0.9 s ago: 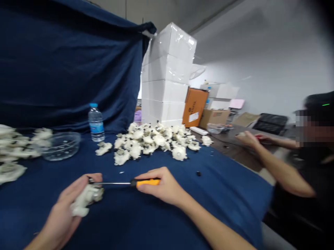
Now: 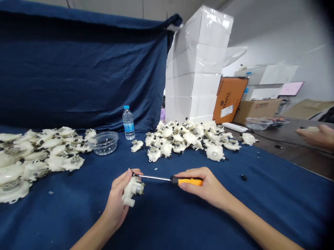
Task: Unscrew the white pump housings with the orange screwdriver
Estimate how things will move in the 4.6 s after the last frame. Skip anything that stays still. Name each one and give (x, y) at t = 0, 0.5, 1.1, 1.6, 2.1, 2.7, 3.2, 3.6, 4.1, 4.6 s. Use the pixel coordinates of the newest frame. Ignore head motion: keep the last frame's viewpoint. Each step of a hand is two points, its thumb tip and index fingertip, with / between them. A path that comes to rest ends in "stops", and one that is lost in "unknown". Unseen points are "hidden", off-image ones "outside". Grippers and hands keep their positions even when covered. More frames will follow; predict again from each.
orange and black screwdriver: (174, 180) (174, 180) (178, 188) (176, 186) (174, 184) (172, 184) (173, 183) (172, 188) (168, 187) (172, 190)
white pump housing: (133, 190) (133, 190) (134, 193) (133, 193) (132, 191) (129, 191) (128, 194) stops
left hand: (133, 168)/(141, 173) (134, 167)/(141, 174) (133, 171)/(142, 184) (132, 170)/(140, 183) (131, 166)/(139, 177) (131, 165)/(138, 176) (130, 166)/(138, 178) (128, 168)/(138, 181) (127, 165)/(135, 182) (127, 168)/(135, 182)
right hand: (179, 185)/(174, 178) (179, 185)/(174, 179) (183, 186)/(179, 202) (180, 188)/(178, 196) (181, 191)/(175, 180) (175, 194)/(170, 183) (183, 180)/(174, 180) (179, 182)/(172, 186) (181, 196)/(167, 184) (178, 186)/(175, 189)

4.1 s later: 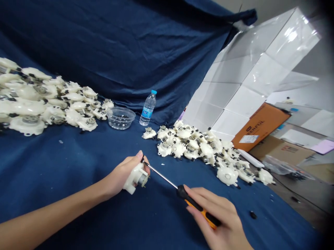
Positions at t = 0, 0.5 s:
right hand: (192, 207)/(184, 188) (194, 196)/(185, 196)

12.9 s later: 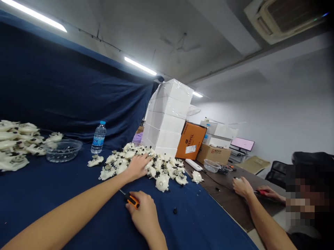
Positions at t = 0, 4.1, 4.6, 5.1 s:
orange and black screwdriver: (129, 198) hidden hidden (96, 201)
left hand: (150, 168)/(152, 160) (63, 172)/(73, 175) (64, 173)/(75, 175) (67, 170)/(71, 181)

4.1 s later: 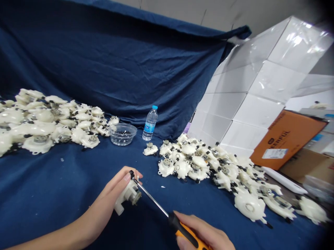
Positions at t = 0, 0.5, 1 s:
left hand: (132, 172)/(141, 176) (133, 174)/(144, 177) (135, 169)/(142, 187)

